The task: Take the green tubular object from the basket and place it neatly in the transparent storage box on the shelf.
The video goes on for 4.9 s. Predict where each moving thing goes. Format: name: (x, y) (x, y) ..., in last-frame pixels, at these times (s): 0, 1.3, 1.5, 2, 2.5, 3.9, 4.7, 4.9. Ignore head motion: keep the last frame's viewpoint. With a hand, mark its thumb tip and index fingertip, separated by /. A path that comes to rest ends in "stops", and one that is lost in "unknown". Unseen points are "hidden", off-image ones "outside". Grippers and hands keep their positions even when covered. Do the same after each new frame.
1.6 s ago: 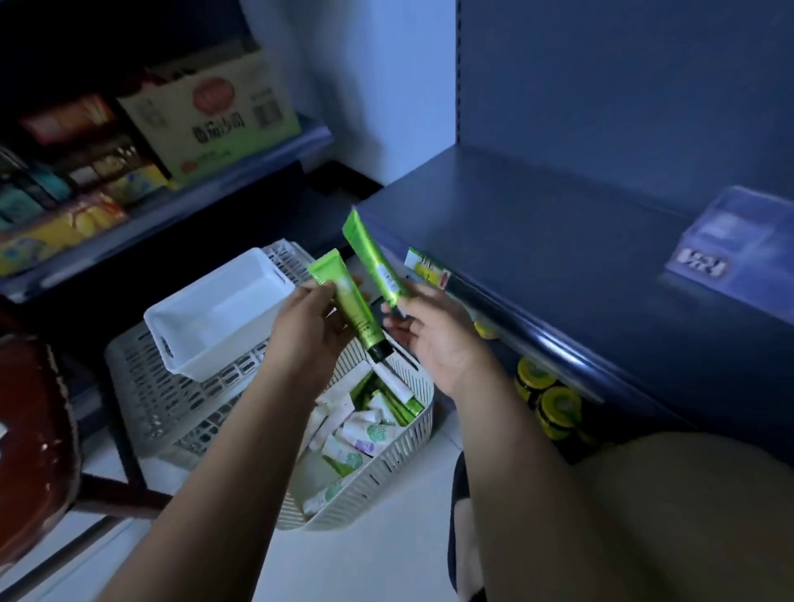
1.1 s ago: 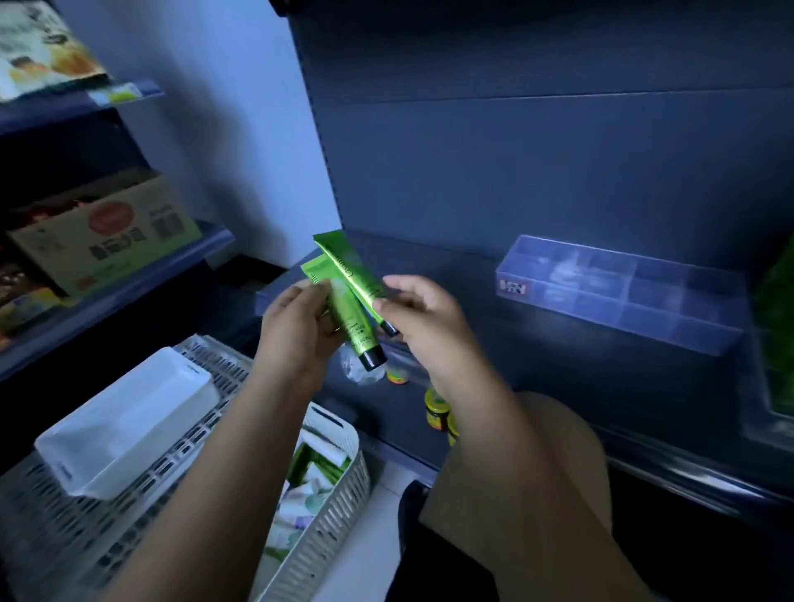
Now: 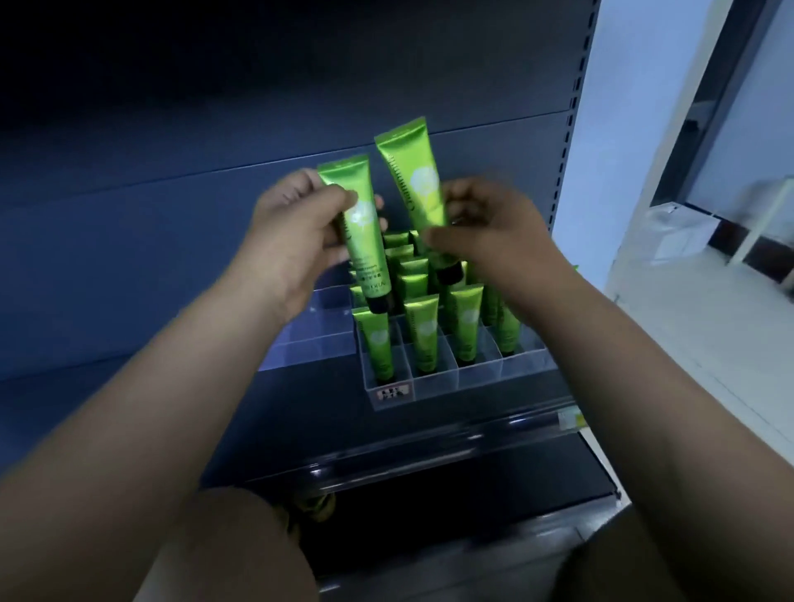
green hand cream tube: (361, 231) (462, 204) (463, 197) (466, 217) (453, 194) (455, 252) stops
green hand cream tube: (419, 192) (531, 173) (533, 169) (518, 186) (523, 175) (488, 222) (490, 248) (490, 249)
left hand: (355, 206)/(340, 199) (451, 181)/(448, 168) (449, 177)/(444, 163) (457, 190)/(452, 184) (442, 167)/(437, 161) (454, 240)/(453, 238) (449, 243)/(455, 243) (441, 247)/(456, 241)
right hand: (422, 240)/(430, 209) (517, 189)/(526, 181) (520, 187)/(529, 177) (510, 196)/(517, 191) (521, 182)/(525, 169) (488, 203)/(499, 203) (497, 235)/(488, 240) (498, 235)/(489, 241)

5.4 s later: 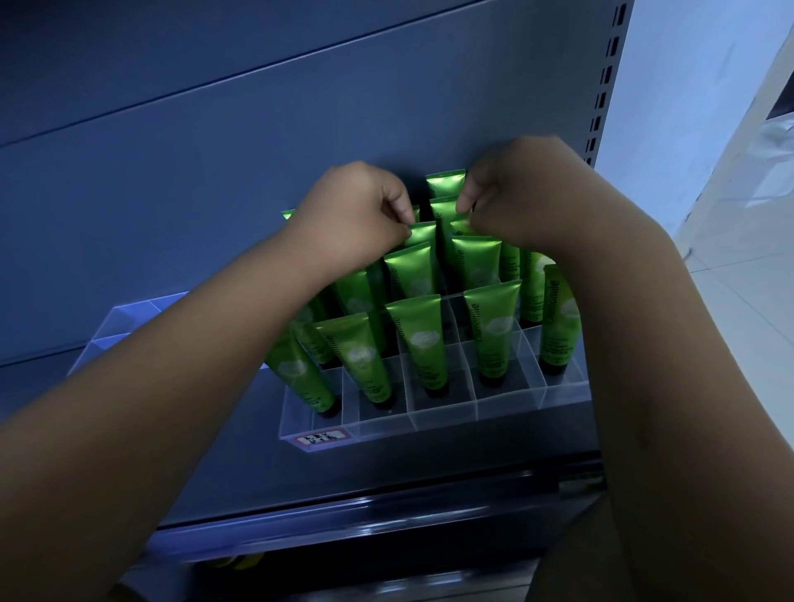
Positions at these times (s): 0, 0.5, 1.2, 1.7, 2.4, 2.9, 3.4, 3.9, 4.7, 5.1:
green hand cream tube: (423, 235) (421, 236) (414, 235) (420, 238) (353, 257) (353, 257) hidden hidden hidden hidden
green hand cream tube: (462, 228) (459, 230) (457, 230) (431, 236) (394, 245) (394, 245) hidden hidden hidden hidden
left hand: (404, 228)/(410, 226) (400, 231)/(408, 229) (397, 231)/(403, 231) (404, 235)/(404, 233) (287, 203)/(259, 182) outside outside outside outside outside
right hand: (484, 206)/(460, 213) (478, 213)/(459, 206) (470, 213)/(453, 208) (461, 215)/(448, 203) (345, 145)/(379, 126) outside/(29, 269) outside outside outside outside

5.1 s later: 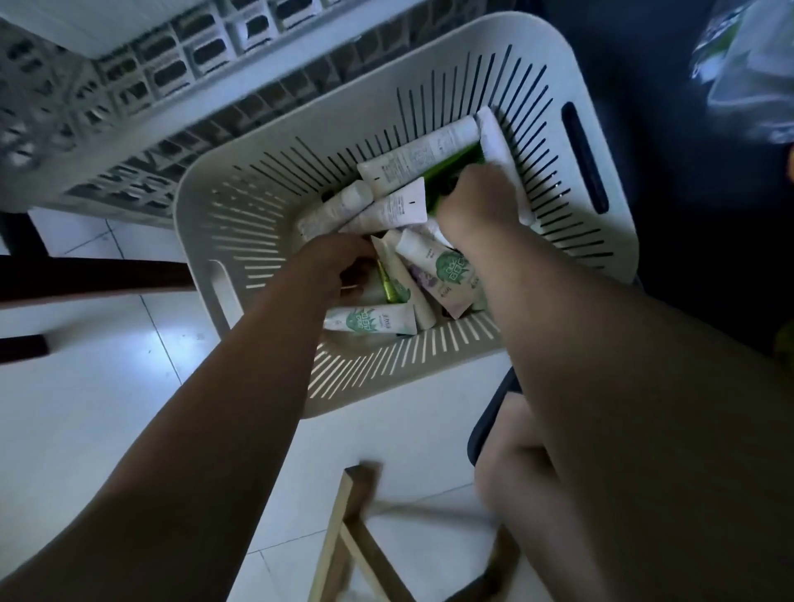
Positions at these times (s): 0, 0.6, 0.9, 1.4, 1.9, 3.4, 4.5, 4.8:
green hand cream tube: (386, 283) (377, 278) (332, 248) (360, 199) hidden hidden hidden hidden
green hand cream tube: hidden (473, 214) (487, 207) (529, 195) outside hidden hidden hidden
left hand: (380, 254)/(381, 254) (356, 242)/(366, 238) (287, 227)/(300, 220) (271, 176)/(282, 184) unknown
right hand: (456, 198)/(460, 197) (456, 184)/(462, 190) (476, 129)/(481, 136) (543, 138)/(557, 135) unknown

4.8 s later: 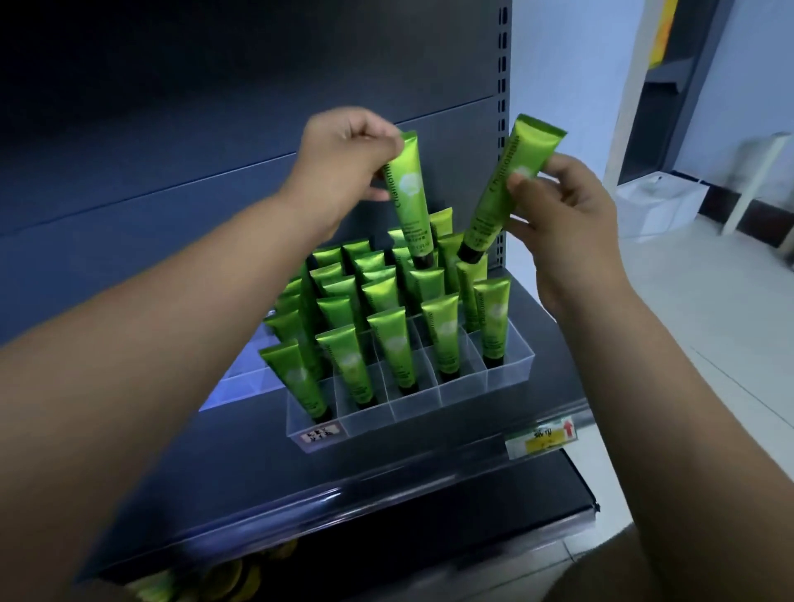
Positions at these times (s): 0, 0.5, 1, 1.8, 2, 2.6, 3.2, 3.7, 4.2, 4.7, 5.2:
green hand cream tube: (411, 201) (429, 179) (431, 182) (461, 228) (463, 235) (462, 248) (455, 253) (455, 253) (455, 253) (455, 253) hidden
green hand cream tube: (507, 186) (530, 191) (543, 173) (528, 188) (527, 192) (515, 197) (527, 175) (492, 187) (485, 209) (488, 228) (530, 204)
left hand: (397, 149)/(400, 145) (412, 131)/(414, 129) (408, 144)/(412, 141) (455, 203)/(458, 203) (456, 214)/(460, 214) (458, 243)/(456, 245) (455, 214)/(454, 204) (467, 170)/(474, 167) (468, 182)/(467, 172) (468, 205)/(467, 194) (501, 169)/(501, 172)
right hand: (517, 183)/(518, 170) (538, 193)/(545, 184) (549, 175)/(563, 172) (531, 190)/(541, 183) (530, 193)/(541, 184) (517, 197)/(525, 187) (529, 183)/(542, 167) (493, 181)/(492, 163) (491, 203)/(493, 175) (495, 222)/(499, 195) (528, 201)/(539, 166)

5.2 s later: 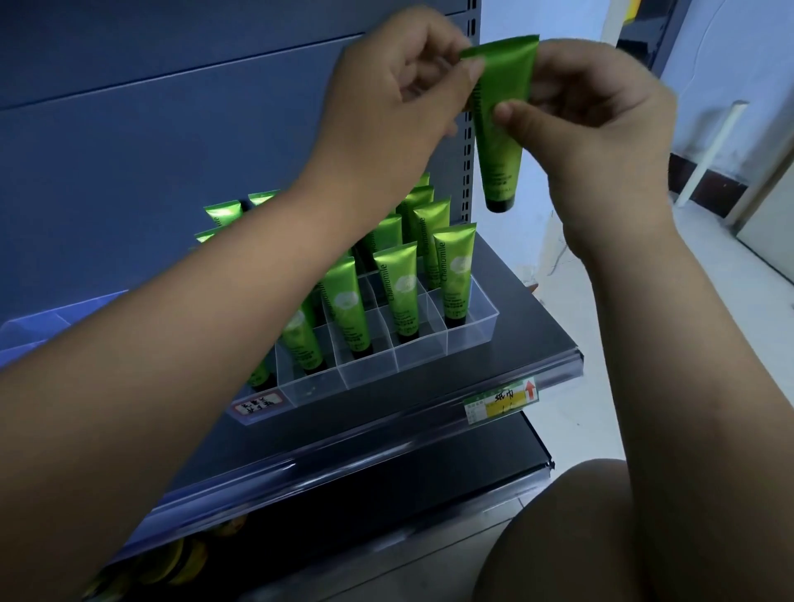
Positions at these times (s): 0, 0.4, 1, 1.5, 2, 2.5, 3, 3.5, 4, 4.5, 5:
green hand cream tube: (501, 122) (471, 225) (465, 278) stops
left hand: (468, 69)/(468, 71) (452, 177)/(447, 184) (453, 242)/(448, 253) (453, 238)/(446, 253) (457, 243)/(450, 257) (450, 248)/(441, 242) (405, 256)/(373, 216) (78, 404)/outside outside outside outside
right hand: (499, 121)/(513, 74) (489, 198)/(490, 176) (478, 249)/(481, 244) (480, 247)/(482, 242) (485, 244)/(480, 243) (480, 257)/(483, 241) (463, 231)/(481, 160) (102, 400)/(134, 282) unknown

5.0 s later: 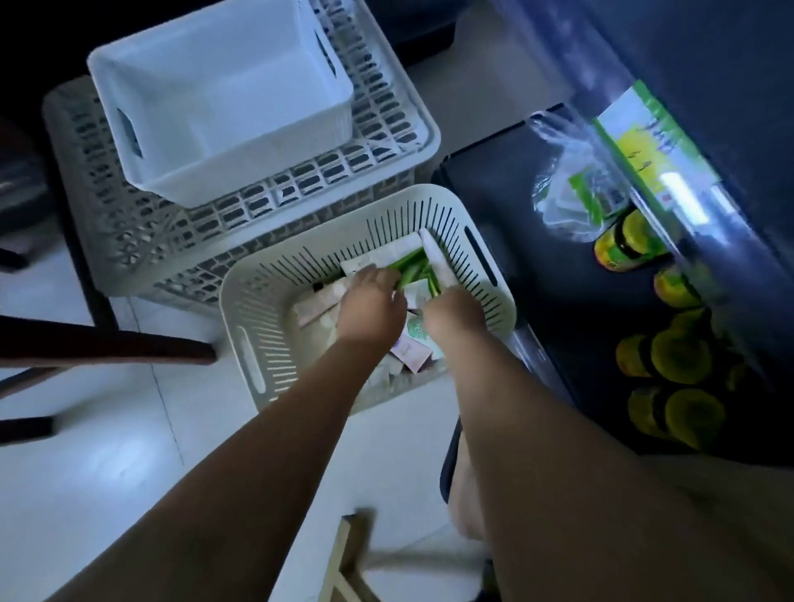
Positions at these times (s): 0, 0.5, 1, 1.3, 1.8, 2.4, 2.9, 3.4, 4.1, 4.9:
green hand cream tube: hidden hidden (401, 265) (365, 271) (388, 267) (412, 237) outside hidden hidden hidden
green hand cream tube: hidden (434, 292) (431, 298) (423, 299) (414, 289) (451, 249) outside hidden hidden hidden
left hand: (393, 297)/(393, 288) (395, 292)/(393, 279) (392, 287)/(376, 275) (403, 289)/(390, 278) (379, 297)/(377, 287) (419, 273)/(416, 276) outside unknown
right hand: (436, 305)/(443, 308) (435, 315)/(437, 322) (425, 320)/(428, 327) (418, 323)/(416, 334) (406, 301)/(405, 299) (445, 265)/(445, 263) outside unknown

